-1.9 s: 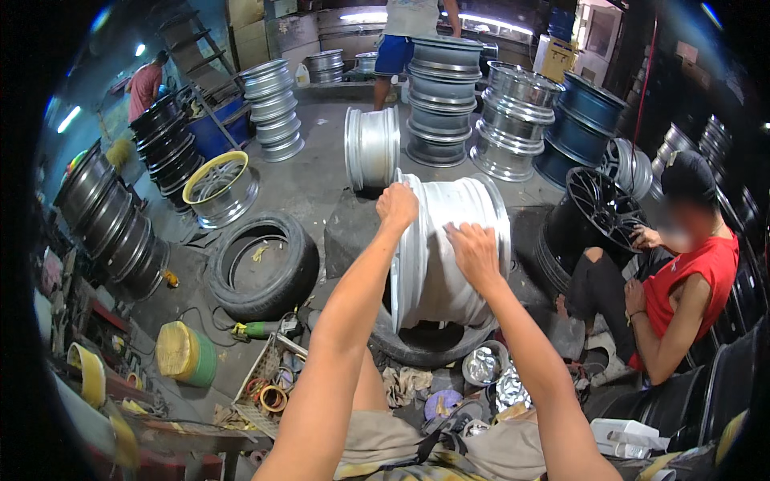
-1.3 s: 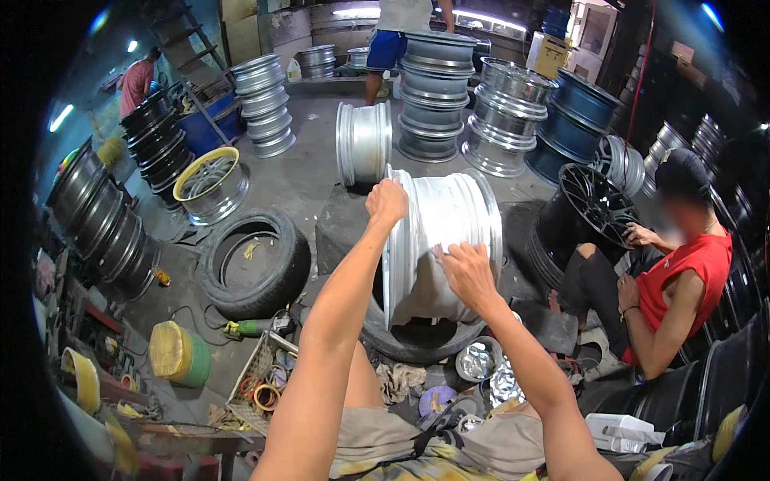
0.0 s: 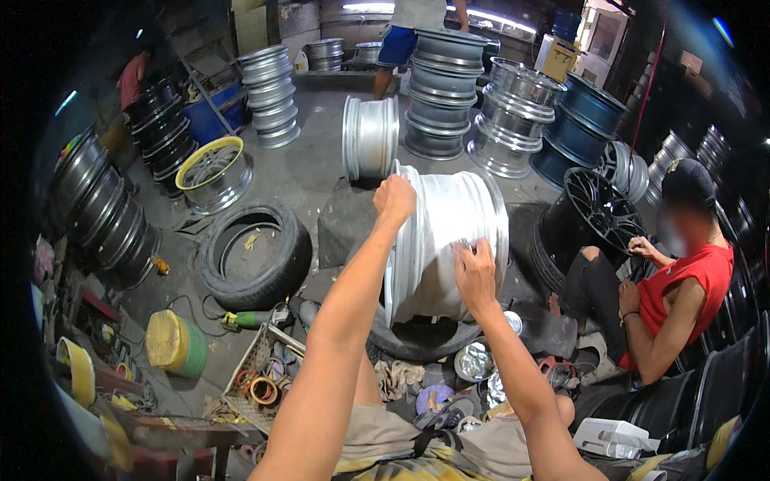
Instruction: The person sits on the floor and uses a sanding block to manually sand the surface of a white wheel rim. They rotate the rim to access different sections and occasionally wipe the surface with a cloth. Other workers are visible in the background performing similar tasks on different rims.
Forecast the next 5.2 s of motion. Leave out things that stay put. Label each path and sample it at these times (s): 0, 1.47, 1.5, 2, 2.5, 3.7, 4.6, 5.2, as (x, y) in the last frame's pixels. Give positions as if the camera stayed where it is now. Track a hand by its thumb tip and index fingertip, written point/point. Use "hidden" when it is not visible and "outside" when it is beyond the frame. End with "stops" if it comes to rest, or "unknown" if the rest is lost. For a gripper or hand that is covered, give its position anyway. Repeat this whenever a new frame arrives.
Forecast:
folded purple sandpaper: (460, 245) (449, 214) (449, 220) (461, 237) (456, 222) (458, 233) (449, 244) (451, 233)
right hand: (458, 254)/(458, 246) (449, 223)/(455, 223) (450, 225)/(455, 225) (457, 243)/(461, 239) (453, 225)/(455, 223) (452, 233)/(456, 232) (445, 250)/(448, 248) (445, 236)/(449, 235)

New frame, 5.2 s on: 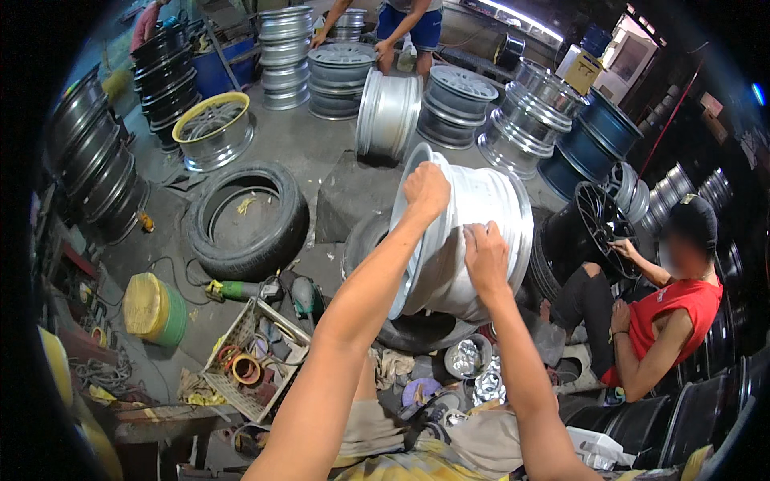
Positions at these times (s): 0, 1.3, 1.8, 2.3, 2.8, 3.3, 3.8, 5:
folded purple sandpaper: (472, 228) (461, 231) (471, 212) (467, 212) (462, 216) (438, 353) (401, 366) (415, 389)
left hand: (438, 166)/(429, 176) (431, 173)/(425, 175) (436, 173)/(430, 174) (439, 172)/(434, 173) (436, 163)/(425, 175) (434, 166)/(428, 150) (445, 223)/(454, 190) (372, 374)/(384, 361)
right hand: (466, 231)/(469, 230) (460, 232)/(464, 234) (469, 212)/(472, 210) (467, 216)/(470, 215) (458, 223)/(460, 222) (430, 363)/(440, 349) (393, 374)/(403, 370) (408, 396)/(410, 387)

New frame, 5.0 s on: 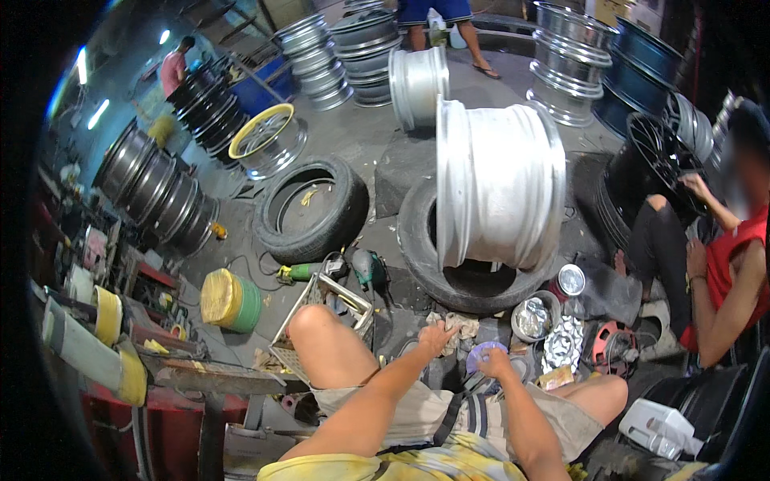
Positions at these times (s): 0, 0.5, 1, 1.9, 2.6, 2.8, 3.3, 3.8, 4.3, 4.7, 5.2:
folded purple sandpaper: (484, 356) (476, 348) (474, 345) (471, 356) (468, 336) (473, 324) (509, 309) (516, 294) (530, 285) (522, 297) (525, 298)
beige cloth rag: (455, 332) (427, 318) (477, 76) (501, 248) (438, 348) stops
left hand: (441, 342)/(453, 328) (435, 323)/(430, 311) (458, 76)/(462, 69) (467, 269)/(478, 260) (442, 338)/(439, 331) (457, 312)/(455, 305) (486, 313)/(481, 301) (502, 293)/(490, 294) (518, 280)/(510, 287) (509, 294)/(504, 296) (507, 293)/(506, 289)
right hand: (476, 364)/(479, 355) (469, 357)/(473, 347) (469, 352)/(472, 344) (468, 353)/(474, 343) (462, 340)/(467, 332) (463, 329)/(469, 320) (505, 312)/(504, 313) (511, 298)/(509, 297) (529, 293)/(526, 283) (509, 310)/(512, 303) (510, 306)/(514, 297)

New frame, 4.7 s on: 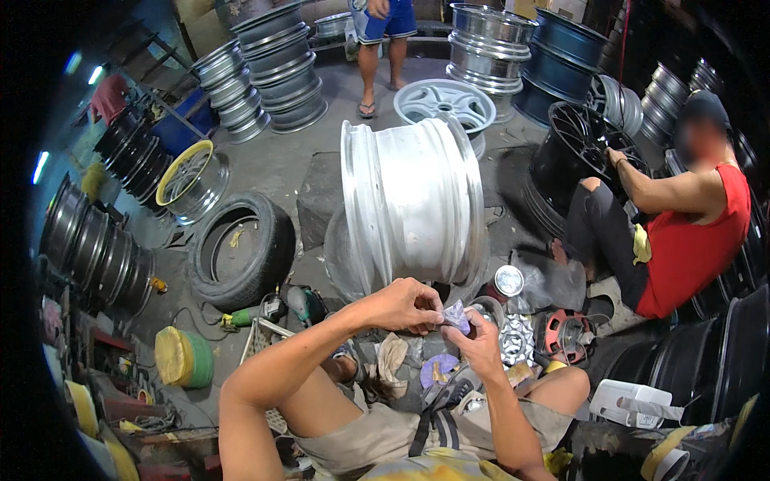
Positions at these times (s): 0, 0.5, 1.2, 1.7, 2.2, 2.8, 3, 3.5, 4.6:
folded purple sandpaper: (456, 317) (460, 318) (469, 299) (466, 292) (468, 301) (462, 298) (462, 295) (458, 297) (421, 215)
left hand: (442, 319)/(437, 320) (439, 318)/(438, 314) (453, 294)/(456, 291) (446, 288)/(451, 282) (447, 293)/(450, 289) (443, 292)/(444, 290) (437, 289)/(441, 284) (438, 287)/(437, 286) (357, 137)/(342, 138)
right hand: (446, 331)/(448, 323) (447, 328)/(448, 318) (464, 304)/(470, 293) (458, 298)/(456, 290) (456, 302)/(457, 304) (454, 299)/(453, 297) (458, 292)/(453, 288) (442, 299)/(449, 280) (418, 225)/(417, 211)

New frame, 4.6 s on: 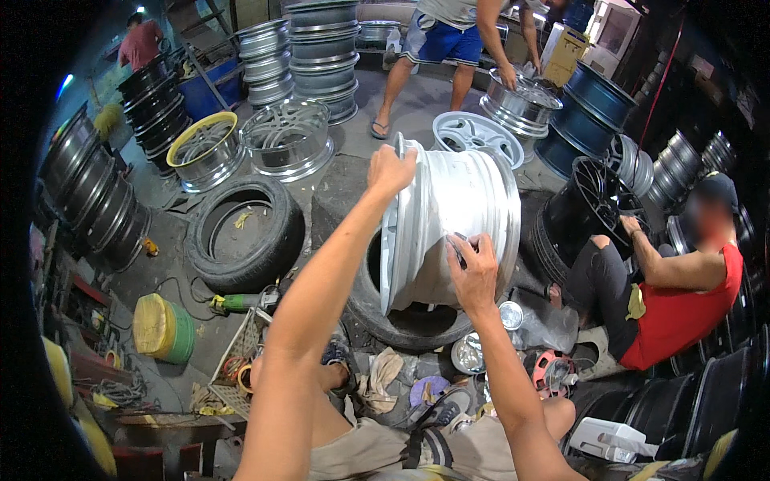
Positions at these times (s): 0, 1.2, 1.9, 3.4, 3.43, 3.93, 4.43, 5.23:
folded purple sandpaper: (458, 242) (446, 220) (447, 231) (492, 286) (489, 286) (458, 240) (445, 206) (458, 201)
left hand: (409, 152)/(391, 149) (417, 160)/(409, 168) (410, 160)/(400, 168) stops
right hand: (454, 250)/(456, 238) (453, 236)/(449, 218) (444, 238)/(445, 226) (491, 277)/(494, 282) (487, 276)/(491, 282) (451, 253)/(455, 232) (442, 227)/(446, 207) (448, 222)/(455, 208)

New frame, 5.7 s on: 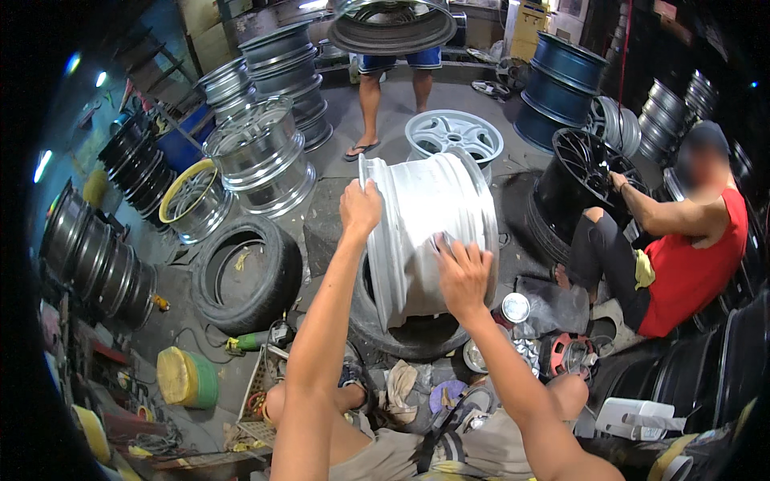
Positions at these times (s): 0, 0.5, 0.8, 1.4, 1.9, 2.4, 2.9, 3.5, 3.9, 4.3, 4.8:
folded purple sandpaper: (439, 240) (443, 207) (439, 250) (434, 263) (421, 233) (408, 220) (418, 243) (409, 221) (405, 220) (436, 286) (414, 220)
right hand: (441, 248)/(441, 231) (445, 228)/(447, 213) (442, 263)/(440, 242) (435, 275)/(434, 266) (428, 260)/(426, 250) (415, 243)/(412, 219) (421, 256)/(420, 239) (413, 237)/(413, 220) (414, 235)/(412, 220) (438, 295)/(438, 283) (424, 240)/(418, 223)

